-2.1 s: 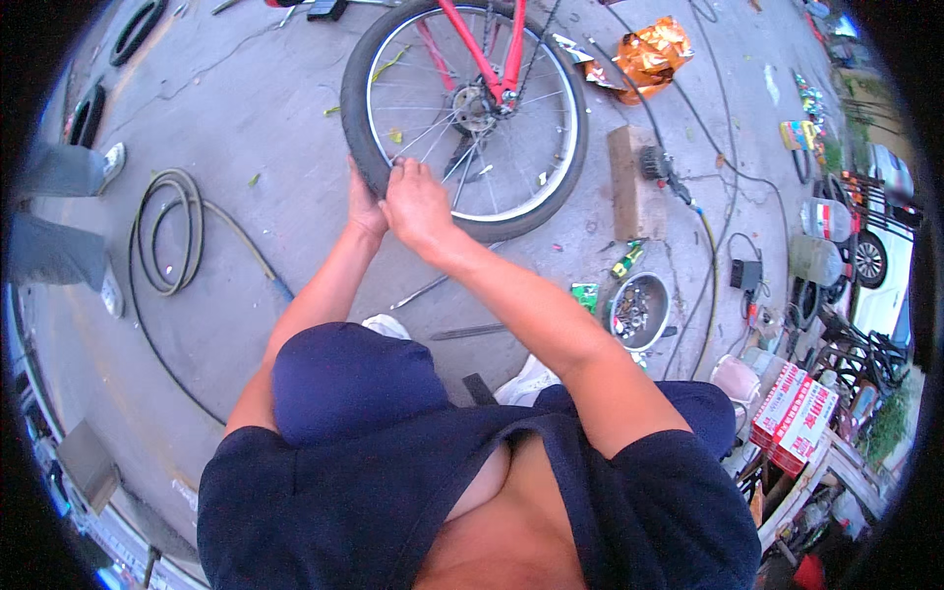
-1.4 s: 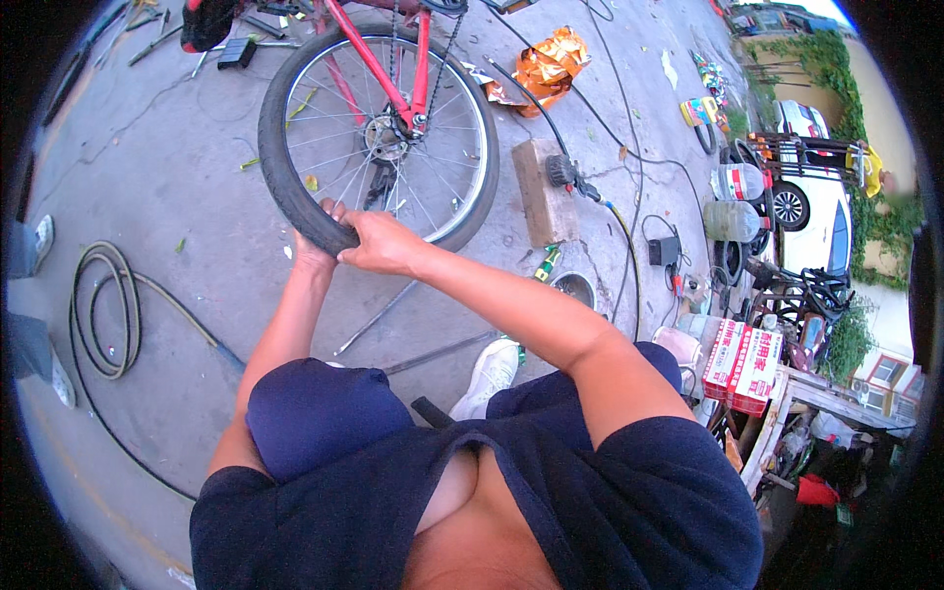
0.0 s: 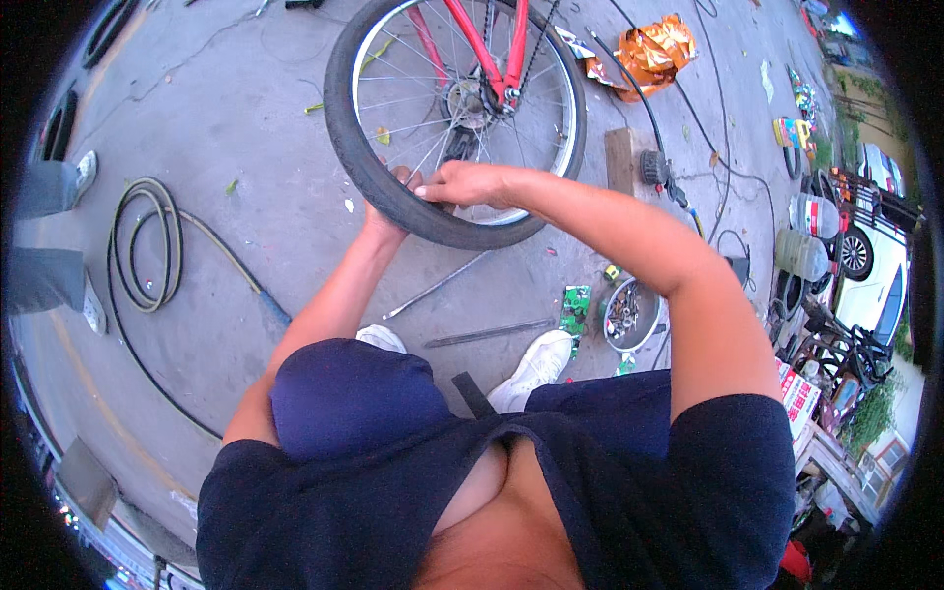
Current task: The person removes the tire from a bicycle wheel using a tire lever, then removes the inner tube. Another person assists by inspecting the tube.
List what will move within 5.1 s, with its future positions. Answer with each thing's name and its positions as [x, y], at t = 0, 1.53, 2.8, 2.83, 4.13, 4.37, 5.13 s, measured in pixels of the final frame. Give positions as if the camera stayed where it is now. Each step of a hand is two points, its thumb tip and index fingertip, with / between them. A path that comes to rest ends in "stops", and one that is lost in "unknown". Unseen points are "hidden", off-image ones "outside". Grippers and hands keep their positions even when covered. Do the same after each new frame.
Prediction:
black rubber inner tube: hidden [402, 178] [394, 261] [392, 261] [576, 122] [587, 118] [454, 173]
left hand: [381, 159]/[392, 186] [348, 161]/[366, 161] [368, 180]/[367, 194] [368, 182]/[367, 196] [370, 169]/[375, 191] [376, 168]/[386, 189] [345, 83]/[345, 99]
right hand: [416, 193]/[424, 207] [457, 197]/[468, 192] [407, 287]/[399, 247] [408, 289]/[400, 248] [570, 109]/[573, 114] [575, 111]/[560, 115] [422, 113]/[434, 116]

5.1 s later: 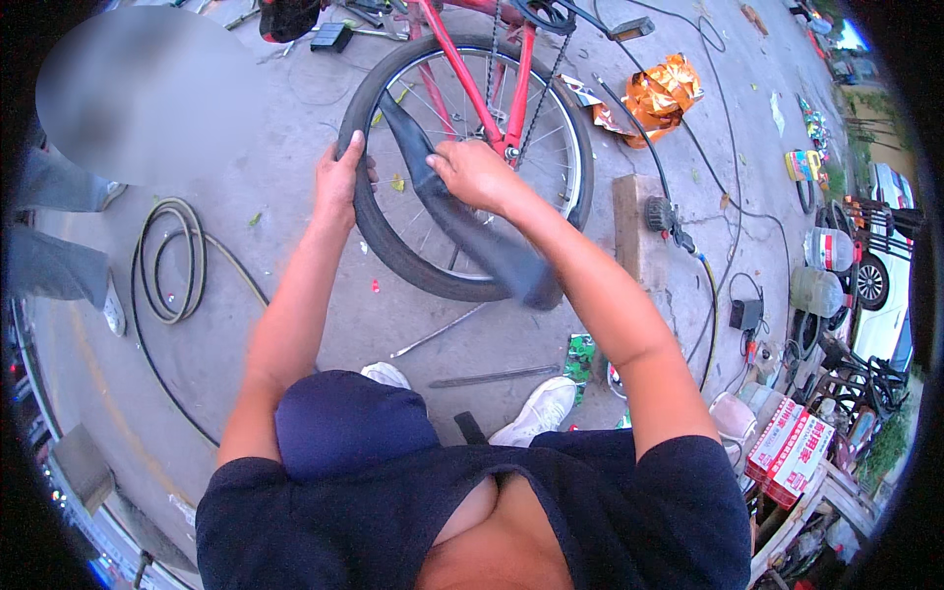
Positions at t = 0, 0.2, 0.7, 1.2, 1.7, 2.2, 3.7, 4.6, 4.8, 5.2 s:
black rubber inner tube: [460, 221] [486, 226] [486, 297] [336, 236] [322, 184] [300, 189] [340, 217] [376, 235] [377, 244] [392, 237]
left hand: [361, 131]/[362, 146] [364, 135]/[366, 148] [359, 130]/[362, 145] [314, 144]/[351, 149] [341, 128]/[359, 145] [346, 77]/[341, 96] [372, 193]/[371, 206] [381, 191]/[376, 193] [380, 199]/[370, 198] [363, 179]/[355, 180]
right hand: [430, 162]/[443, 165] [470, 156]/[484, 154] [479, 269]/[491, 264] [339, 197]/[354, 204] [558, 153]/[572, 152] [562, 195]/[588, 201] [518, 188]/[534, 204] [487, 206]/[491, 230] [550, 117]/[559, 154] [619, 191]/[620, 211]

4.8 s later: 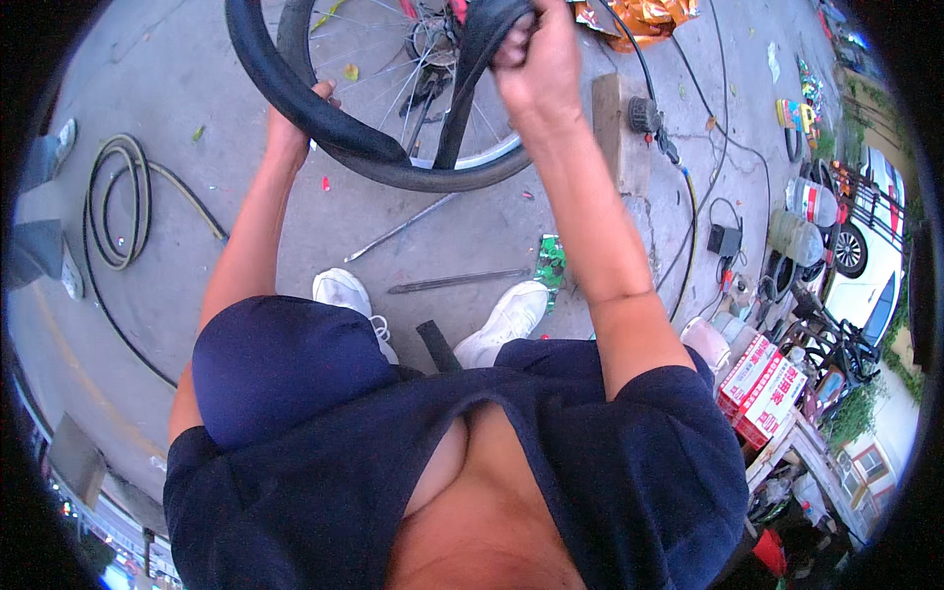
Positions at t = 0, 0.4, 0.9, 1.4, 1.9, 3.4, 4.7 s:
black rubber inner tube: [325, 124] [347, 128] [339, 139] [344, 135] [365, 146] [334, 136] [336, 148]
left hand: [333, 86]/[323, 88] [315, 64]/[306, 68] [322, 79]/[318, 83] [288, 99]/[301, 95] [393, 161]/[372, 150] [349, 159]/[357, 146] [361, 163]/[370, 160]
right hand: outside/[544, 27] [604, 89]/[604, 110] [537, 25]/[559, 17] [446, 129]/[438, 116] [408, 178]/[414, 160] [367, 187]/[381, 165] [373, 201]/[380, 184]

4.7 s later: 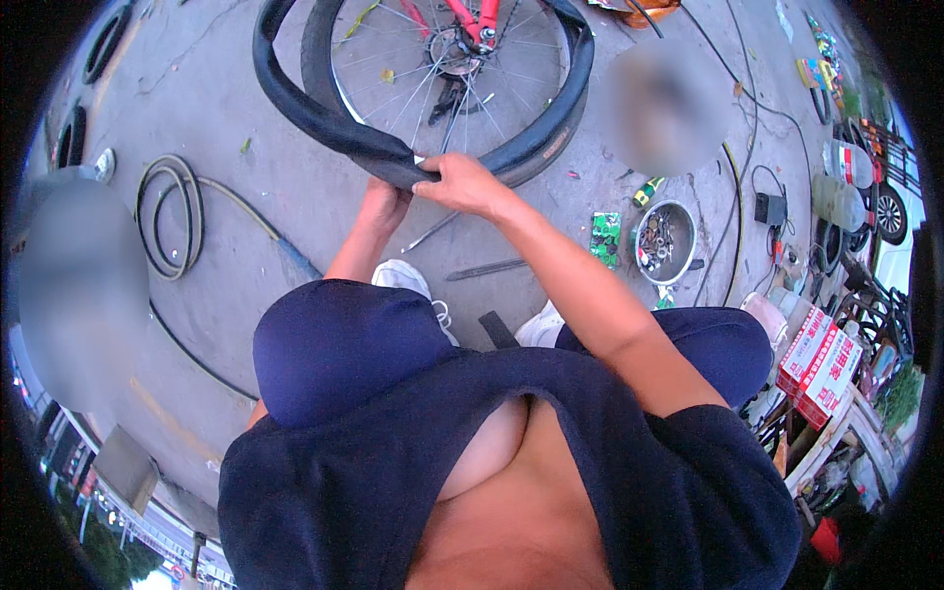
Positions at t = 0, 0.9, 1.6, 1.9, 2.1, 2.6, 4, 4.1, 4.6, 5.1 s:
black rubber inner tube: [376, 146] [380, 141] [374, 142] [371, 144] [373, 146] [378, 141] [414, 158] [413, 155] [420, 158] [412, 162]
left hand: [402, 159]/[410, 156] [408, 163]/[409, 154] [401, 164]/[400, 153] [400, 162]/[399, 152] [405, 163]/[407, 155] [409, 167]/[410, 157] [431, 167]/[433, 160] [429, 165]/[432, 159] [437, 168]/[442, 159] [405, 158]/[410, 152]
right hand: [418, 190]/[423, 176] [408, 190]/[428, 186] [412, 189]/[417, 174] [417, 192]/[414, 179] [420, 191]/[420, 180] [426, 177]/[421, 171] [455, 172]/[467, 180] [452, 171]/[465, 179] [465, 164]/[477, 162] [461, 171]/[468, 175]

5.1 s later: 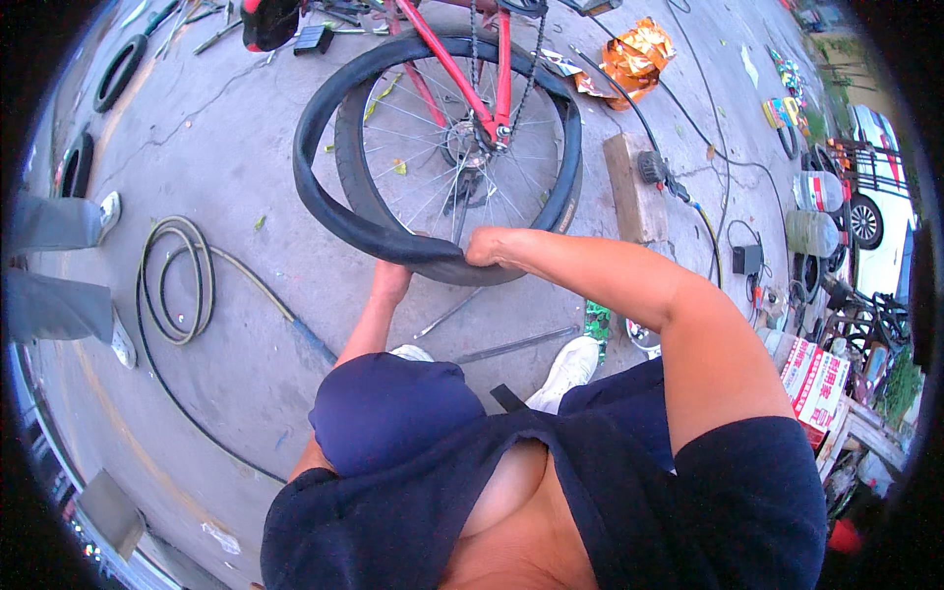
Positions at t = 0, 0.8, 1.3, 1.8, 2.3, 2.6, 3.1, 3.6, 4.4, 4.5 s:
black rubber inner tube: [425, 251] [435, 255] [474, 189] [419, 249] [390, 252] [389, 257] [394, 256] [396, 257] [383, 267] [382, 269]
left hand: [419, 247]/[424, 241] [421, 250]/[430, 243] [419, 246]/[426, 240] [394, 252]/[416, 242] [378, 251]/[379, 239] [369, 253]/[370, 248] [367, 250]/[375, 246] [361, 250]/[372, 247] [345, 254]/[364, 246] [344, 256]/[364, 247]
right hand: [471, 260]/[476, 263] [477, 261]/[477, 268] [515, 171]/[519, 192] [436, 225]/[438, 234] [408, 265]/[413, 288] [414, 253]/[432, 258] [408, 240]/[423, 248] [411, 231]/[418, 254] [408, 262]/[411, 254] [409, 262]/[411, 255]

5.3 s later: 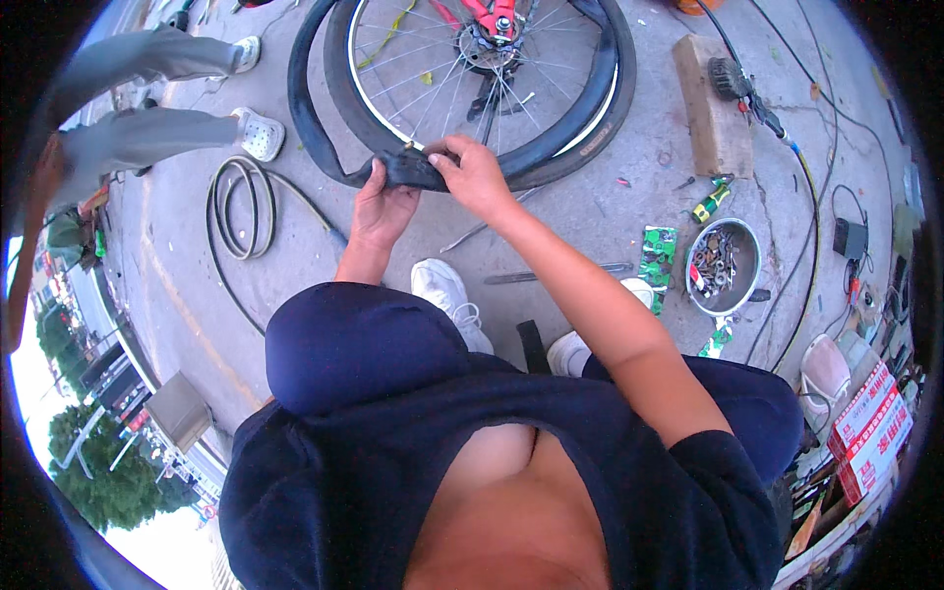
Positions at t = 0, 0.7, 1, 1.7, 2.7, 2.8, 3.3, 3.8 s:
black rubber inner tube: [413, 168] [389, 174] [387, 174] [377, 179] [379, 175] [379, 176] [348, 154] [375, 161]
left hand: [372, 160]/[396, 149] [367, 162]/[384, 153] [367, 164]/[386, 153] [360, 168]/[375, 158] [361, 165]/[377, 156] [359, 166]/[375, 156] [322, 151]/[339, 138] [430, 215]/[446, 210]
right hand: [434, 161]/[431, 149] [428, 187]/[413, 160] [430, 183]/[409, 143] [423, 187]/[402, 159] [423, 187]/[405, 157] [422, 186]/[404, 157] [404, 190]/[380, 156] [416, 218]/[412, 205]

